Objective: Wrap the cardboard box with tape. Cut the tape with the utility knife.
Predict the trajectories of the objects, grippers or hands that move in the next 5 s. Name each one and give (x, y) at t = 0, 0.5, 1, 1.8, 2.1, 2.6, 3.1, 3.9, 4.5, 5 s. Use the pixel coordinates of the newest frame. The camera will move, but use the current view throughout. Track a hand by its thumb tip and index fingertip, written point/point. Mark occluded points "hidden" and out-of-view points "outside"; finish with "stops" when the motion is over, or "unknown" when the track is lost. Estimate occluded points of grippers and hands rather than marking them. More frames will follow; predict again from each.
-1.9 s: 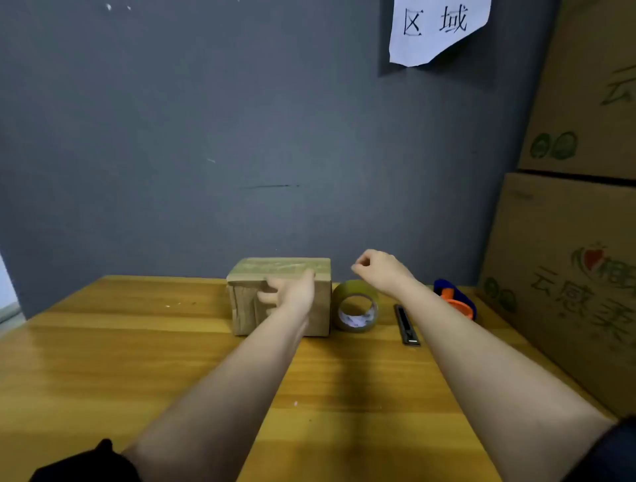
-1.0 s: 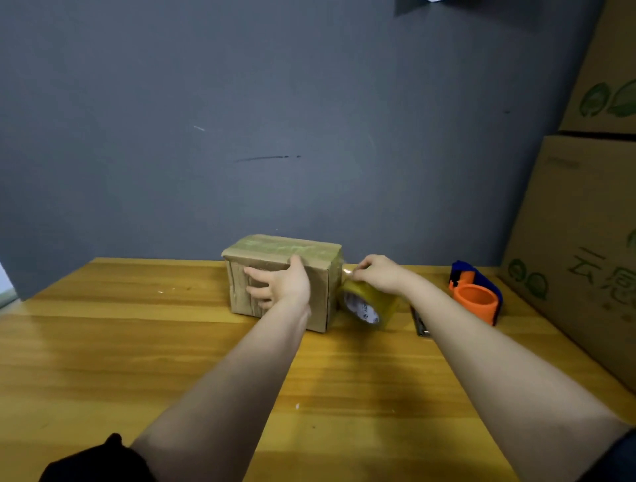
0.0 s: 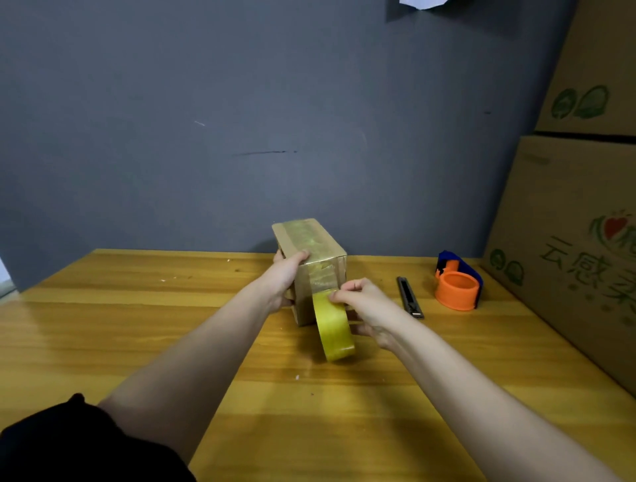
small cardboard box: (311, 266) (318, 265) (319, 266) (318, 267) (321, 267) (332, 270) stops
roll of yellowish clear tape: (334, 324) (324, 329) (323, 327) (317, 328) (325, 329) (333, 327) stops
black utility knife: (409, 297) (409, 297) (409, 297) (409, 297) (409, 297) (409, 297) (409, 297) (409, 304) (400, 316) (397, 314)
left hand: (308, 251)/(292, 250) (310, 249)/(308, 263) (294, 249)/(310, 262) (288, 243)/(313, 260) (291, 247)/(310, 259) (335, 210)/(339, 205) (416, 296)/(421, 294) (402, 297)/(399, 300) (388, 318)/(400, 313) (384, 318)/(394, 311)
right hand: (326, 293)/(336, 287) (325, 292)/(336, 295) (342, 280)/(352, 278) (330, 285)/(338, 288) (336, 285)/(340, 289) (387, 278)/(379, 286) (432, 299)/(429, 303) (404, 313)/(397, 308) (388, 335)/(379, 325) (395, 322)/(388, 339)

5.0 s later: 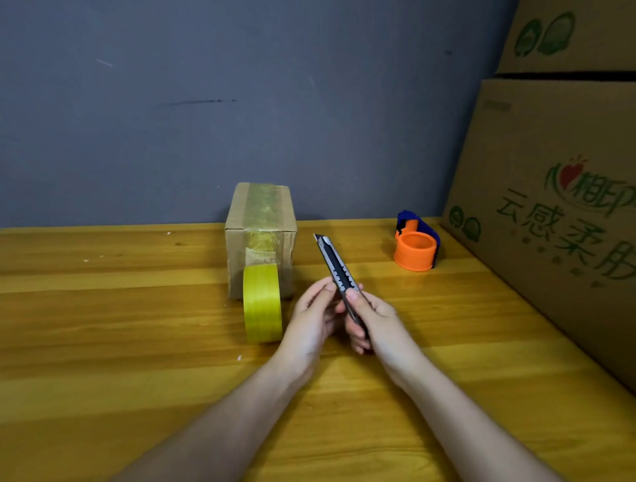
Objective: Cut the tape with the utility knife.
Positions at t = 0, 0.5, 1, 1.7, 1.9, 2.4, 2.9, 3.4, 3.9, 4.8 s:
small cardboard box: (260, 238) (260, 238) (260, 238) (260, 238) (260, 238) (260, 238) (250, 238) (244, 238) (246, 239) (249, 237)
black utility knife: (342, 282) (348, 296) (345, 289) (356, 282) (344, 270) (299, 230) (274, 216) (264, 213) (280, 211) (281, 263)
left hand: (335, 286)/(347, 278) (340, 286)/(353, 278) (336, 285)/(354, 283) (331, 278)/(348, 277) (279, 252)/(291, 251) (277, 274)/(233, 227) (270, 271)/(234, 214) (269, 277)/(232, 220) (269, 278)/(227, 222) (270, 280)/(225, 222)
right hand: (346, 290)/(338, 309) (341, 302)/(329, 296) (347, 289)/(345, 319) (352, 275)/(339, 289) (340, 263)/(324, 277) (299, 228)/(287, 238) (275, 227)/(270, 232) (273, 228)/(264, 232) (288, 226)/(279, 224) (294, 264)/(300, 249)

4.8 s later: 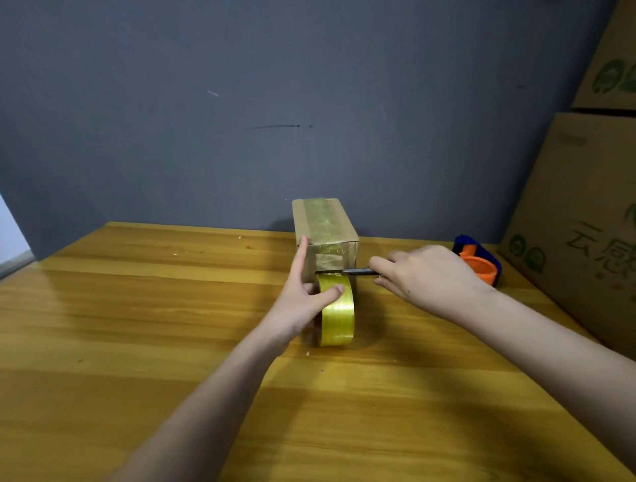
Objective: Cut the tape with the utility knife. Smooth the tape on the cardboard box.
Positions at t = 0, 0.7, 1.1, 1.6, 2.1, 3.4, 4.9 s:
small cardboard box: (325, 246) (323, 244) (332, 250) (332, 250) (332, 250) (342, 249) (331, 249)
roll of yellowish clear tape: (336, 310) (336, 310) (347, 316) (417, 318) (415, 313) (425, 318) (425, 318)
black utility knife: (360, 271) (376, 274) (400, 288) (466, 322) (480, 329) (490, 352) (490, 352)
left hand: (344, 286)/(307, 232) (344, 285)/(304, 232) (358, 306)/(322, 239) (425, 340)/(420, 263) (448, 342)/(454, 288) (334, 246)/(347, 223) (325, 247)/(336, 228)
right hand: (369, 274)/(372, 262) (381, 275)/(388, 263) (406, 289)/(412, 284) (442, 319)/(446, 317) (478, 342)/(485, 326) (358, 268)/(353, 273) (339, 268)/(335, 272)

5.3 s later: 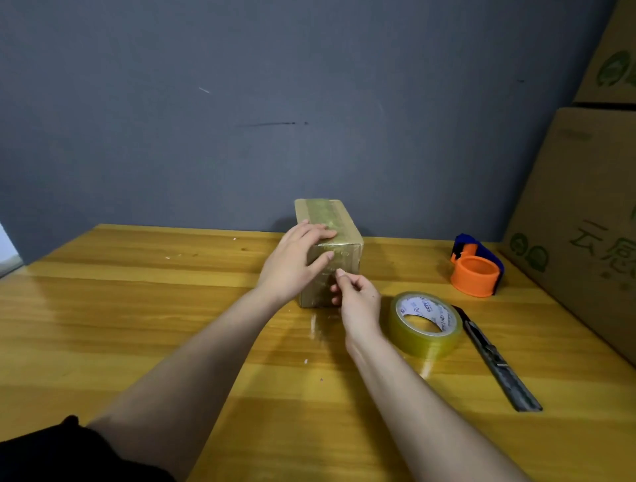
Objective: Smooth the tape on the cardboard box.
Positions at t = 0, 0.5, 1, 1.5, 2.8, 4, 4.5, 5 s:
left hand: (331, 251)/(333, 230) (328, 255)/(333, 229) (324, 269)/(333, 229) (315, 279)/(328, 233) (331, 267)/(331, 237) (320, 268)/(329, 234) (314, 247)/(328, 233) (317, 263)/(328, 233)
right hand: (338, 269)/(335, 276) (339, 269)/(335, 277) (356, 235)/(370, 231) (328, 253)/(333, 227) (335, 261)/(337, 231) (322, 275)/(339, 232) (324, 249)/(339, 235) (320, 268)/(341, 233)

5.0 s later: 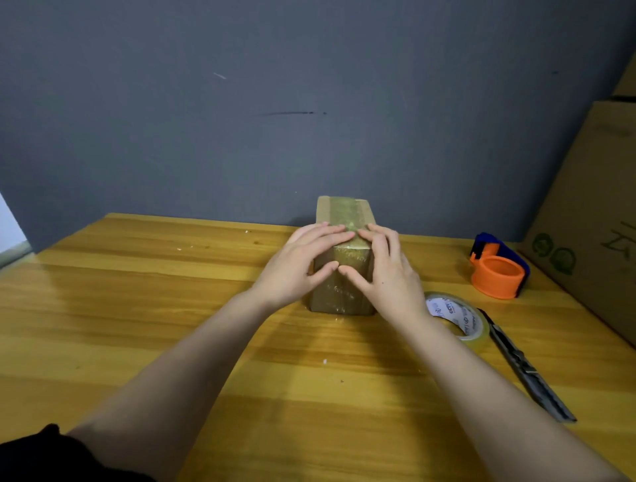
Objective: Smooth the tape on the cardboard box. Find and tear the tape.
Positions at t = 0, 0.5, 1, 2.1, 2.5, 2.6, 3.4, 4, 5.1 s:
roll of yellowish clear tape: (454, 323) (454, 323) (454, 323) (454, 323) (454, 323) (454, 323) (435, 311) (420, 310) (427, 306)
left hand: (337, 260)/(350, 228) (351, 254)/(352, 232) (351, 269)/(350, 233) (337, 263)/(342, 225) (393, 252)/(395, 236) (427, 286)/(426, 270) (441, 327)/(442, 308) (412, 304)/(425, 291) (412, 304)/(448, 309)
right hand: (340, 266)/(362, 229) (358, 253)/(360, 229) (355, 262)/(361, 227) (347, 264)/(362, 214) (411, 250)/(399, 245) (438, 263)/(423, 263) (439, 305)/(445, 275) (418, 328)/(442, 271) (417, 339)/(449, 269)

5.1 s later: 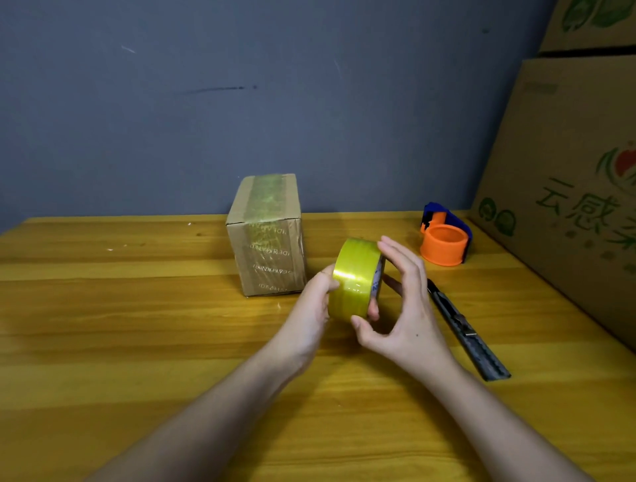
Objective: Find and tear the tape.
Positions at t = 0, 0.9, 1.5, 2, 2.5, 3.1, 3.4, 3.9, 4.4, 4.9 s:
roll of yellowish clear tape: (356, 280) (357, 281) (358, 282) (355, 286) (360, 284) (355, 287) (350, 293) (355, 298) (358, 299) (363, 300)
left hand: (342, 279)/(378, 281) (340, 275)/(376, 280) (342, 275)/(377, 277) (339, 274)/(370, 279) (349, 299)/(373, 272) (356, 298)/(371, 278) (351, 297)/(367, 279) (354, 296)/(366, 285) (360, 300)/(378, 283) (366, 297)/(379, 287)
right hand: (350, 315)/(378, 239) (350, 317)/(378, 239) (351, 318)/(378, 240) (353, 313)/(379, 241) (354, 315)/(381, 241) (357, 297)/(352, 251) (356, 294)/(347, 257) (355, 297)/(344, 283) (356, 289)/(350, 272) (357, 290)/(358, 274)

